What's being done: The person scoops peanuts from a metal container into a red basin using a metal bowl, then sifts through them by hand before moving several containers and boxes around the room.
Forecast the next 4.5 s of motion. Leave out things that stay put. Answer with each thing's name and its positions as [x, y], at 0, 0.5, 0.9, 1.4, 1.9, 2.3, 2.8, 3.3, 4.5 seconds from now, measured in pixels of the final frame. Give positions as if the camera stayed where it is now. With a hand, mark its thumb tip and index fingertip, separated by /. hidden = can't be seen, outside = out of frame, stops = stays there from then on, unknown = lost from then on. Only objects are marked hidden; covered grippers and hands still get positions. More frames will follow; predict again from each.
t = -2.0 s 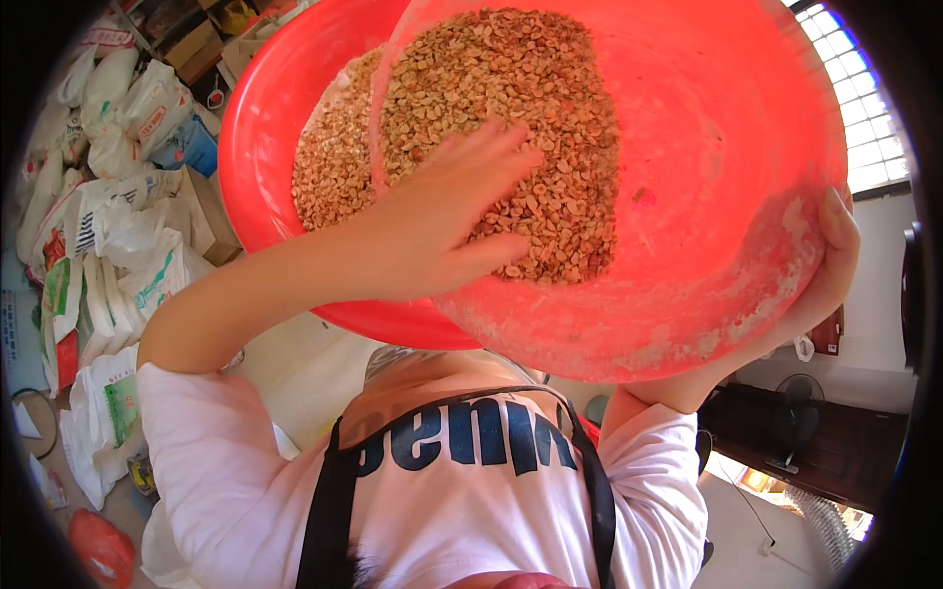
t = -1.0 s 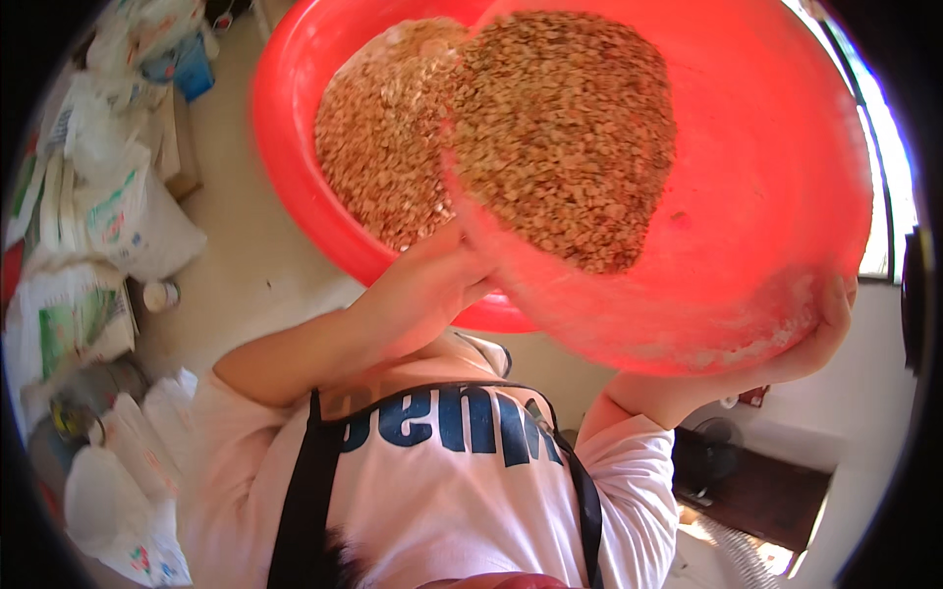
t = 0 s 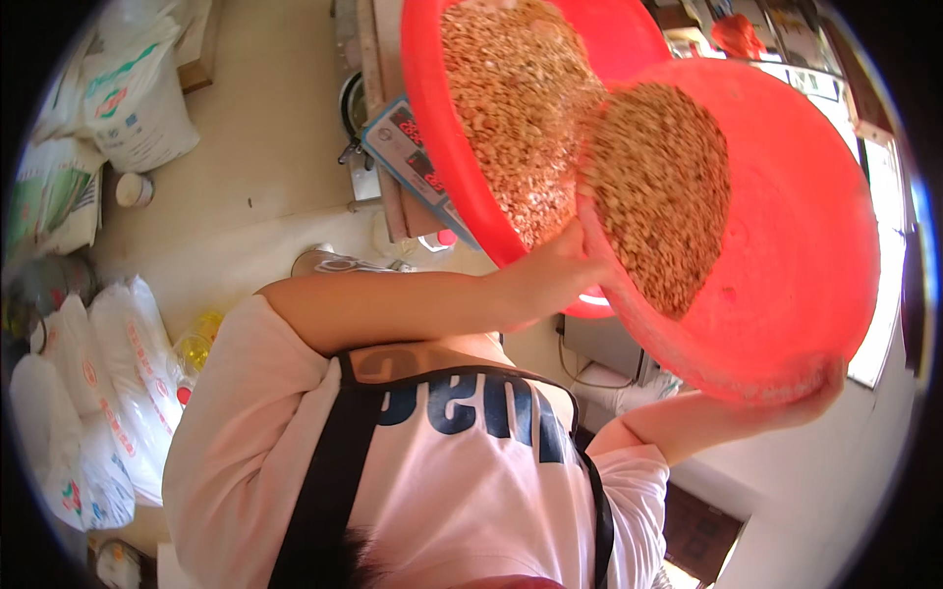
worn pinkish-red plastic basin: [729, 233] [729, 233] [731, 231] [723, 235] [737, 242] [756, 251] [746, 248] [738, 243] [736, 224]
left hand: [617, 270]/[622, 225] [610, 275]/[620, 235] [612, 277]/[623, 233] [616, 278]/[618, 226] [618, 272]/[631, 236] [659, 190]/[658, 173] [705, 142]/[694, 144] [610, 145]/[618, 157] [609, 259]/[595, 219]
right hand: [840, 364]/[840, 333] [842, 368]/[842, 336] [839, 371]/[838, 343] [837, 374]/[840, 339] [835, 381]/[841, 353] [806, 380]/[812, 357] [789, 355]/[795, 323] [804, 332]/[805, 311] [811, 374]/[813, 358]

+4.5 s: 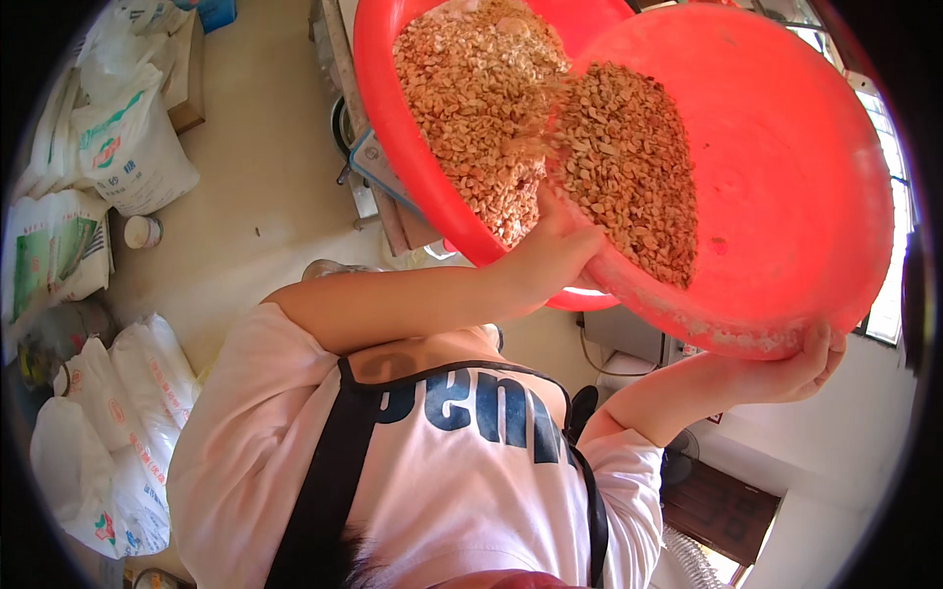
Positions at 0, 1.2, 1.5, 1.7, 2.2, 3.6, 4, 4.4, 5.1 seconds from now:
worn pinkish-red plastic basin: [719, 180] [714, 182] [715, 180] [715, 185] [715, 183] [720, 220] [703, 202] [703, 199] [714, 213]
left hand: [598, 236]/[581, 199] [595, 242]/[572, 198] [591, 247]/[570, 193] [594, 246]/[568, 198] [596, 245]/[573, 199] [596, 253]/[583, 193] [606, 253]/[562, 206] [602, 253]/[559, 207] [594, 251]/[573, 189]
right hand: [821, 323]/[821, 306] [831, 330]/[829, 311] [828, 337]/[825, 316] [827, 340]/[822, 321] [821, 350]/[829, 319] [824, 352]/[833, 315] [827, 355]/[820, 333] [822, 365]/[816, 339] [796, 367]/[805, 340]

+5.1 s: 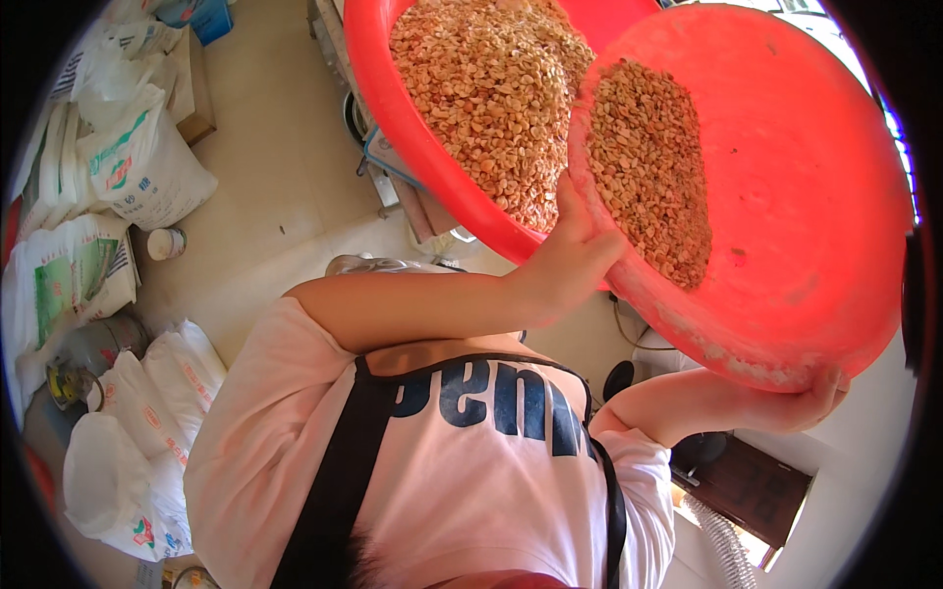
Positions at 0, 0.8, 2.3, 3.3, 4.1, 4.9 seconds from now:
worn pinkish-red plastic basin: [741, 194] [746, 338] [627, 391] [624, 386] [611, 381] [645, 409]
left hand: [615, 238]/[591, 171] [770, 288]/[761, 259] [521, 300]/[567, 285] [653, 398]/[646, 376] [659, 387]/[683, 372] [641, 392]/[631, 387]
right hand: [825, 366]/[837, 335] [737, 435]/[731, 424] [612, 468]/[610, 450] [605, 459]/[603, 442] [597, 465]/[589, 445] [652, 365]/[652, 364]

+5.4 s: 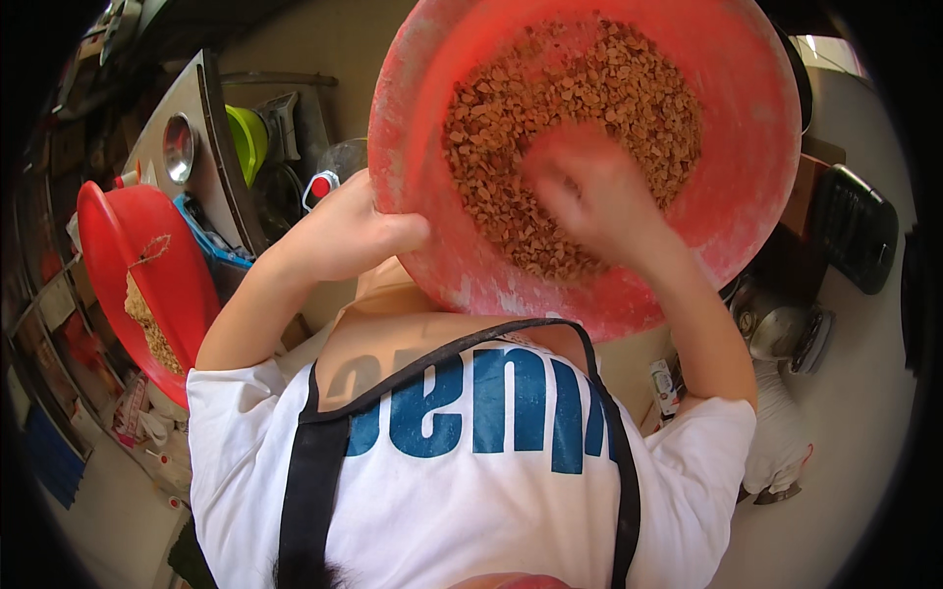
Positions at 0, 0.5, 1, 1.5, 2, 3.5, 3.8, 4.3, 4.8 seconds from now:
worn pinkish-red plastic basin: [584, 147] [591, 142] [591, 147] [588, 161] [584, 173] [587, 190] [589, 179] [592, 167] [614, 142]
left hand: [419, 227]/[452, 194] [422, 222]/[453, 184] [423, 226]/[450, 188] [410, 237]/[446, 194] [405, 243]/[439, 202] [411, 250]/[442, 212] [413, 237]/[444, 204] [419, 197]/[451, 170] [439, 142]/[468, 130]
right hand: [541, 184]/[544, 179] [543, 250]/[545, 244] [535, 183]/[525, 160] [659, 156]/[652, 140] [580, 199]/[574, 185] [601, 180]/[603, 168] [565, 257]/[562, 250] [662, 235]/[663, 220] [679, 284]/[686, 270]

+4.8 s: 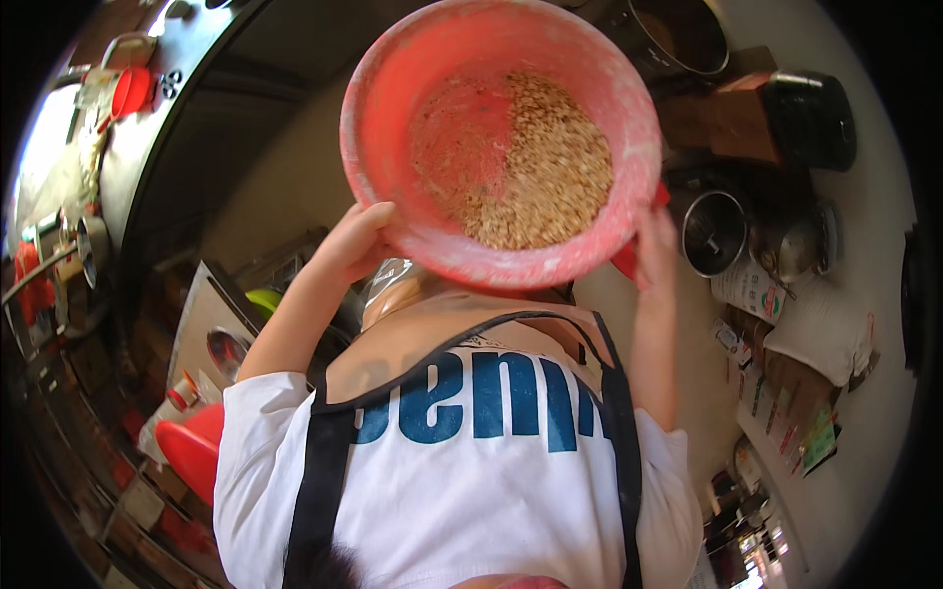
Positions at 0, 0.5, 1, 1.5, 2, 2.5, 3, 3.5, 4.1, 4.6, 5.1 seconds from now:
worn pinkish-red plastic basin: [501, 144] [492, 45] [630, 6] [699, 18] outside [707, 8] [693, 7] outside outside outside outside
left hand: [397, 213]/[414, 199] [370, 79]/[388, 79] outside [641, 27]/[638, 29] [654, 19]/[649, 15] [643, 12]/[639, 9] outside/[634, 0] outside [699, 9]/[705, 20] outside [303, 34]/[303, 36]
right hand: [636, 206]/[638, 195] [567, 113]/[562, 116] [672, 62]/[668, 64] [710, 1]/[713, 13] outside outside [706, 8]/[703, 17] [745, 5]/[745, 9] outside outside outside

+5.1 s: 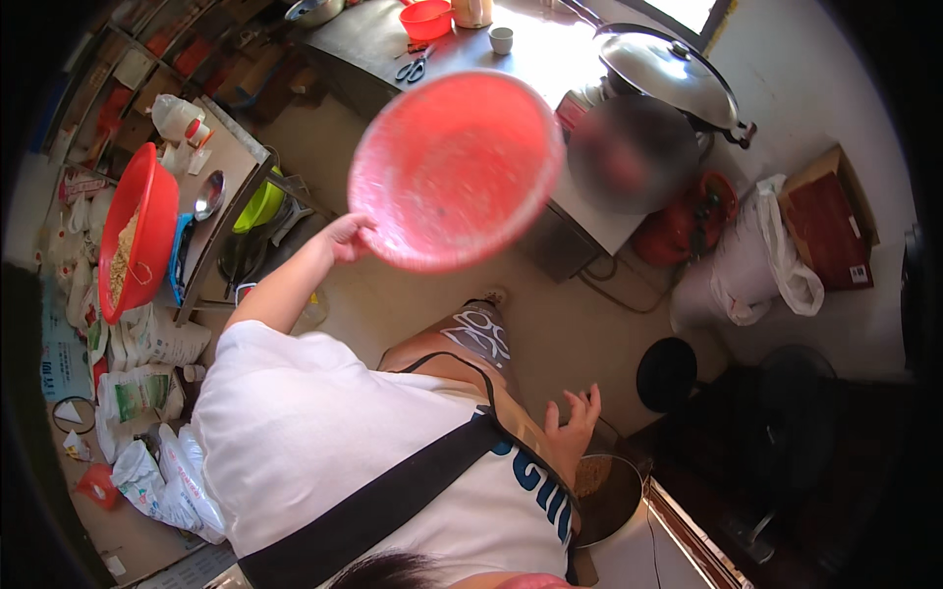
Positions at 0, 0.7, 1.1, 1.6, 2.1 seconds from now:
worn pinkish-red plastic basin: [455, 171] [353, 52] [378, 41] hidden hidden
dark brown door: [766, 479] [766, 479] [766, 479] [766, 479] [756, 429]
left hand: [375, 225]/[380, 222] [342, 74]/[351, 75] [394, 29]/[401, 45] [751, 446]/[763, 461] [760, 505]/[765, 506]
right hand: [554, 406]/[568, 396] [535, 373]/[546, 373] [520, 406]/[523, 411] [624, 487]/[622, 487] [654, 463]/[654, 461]

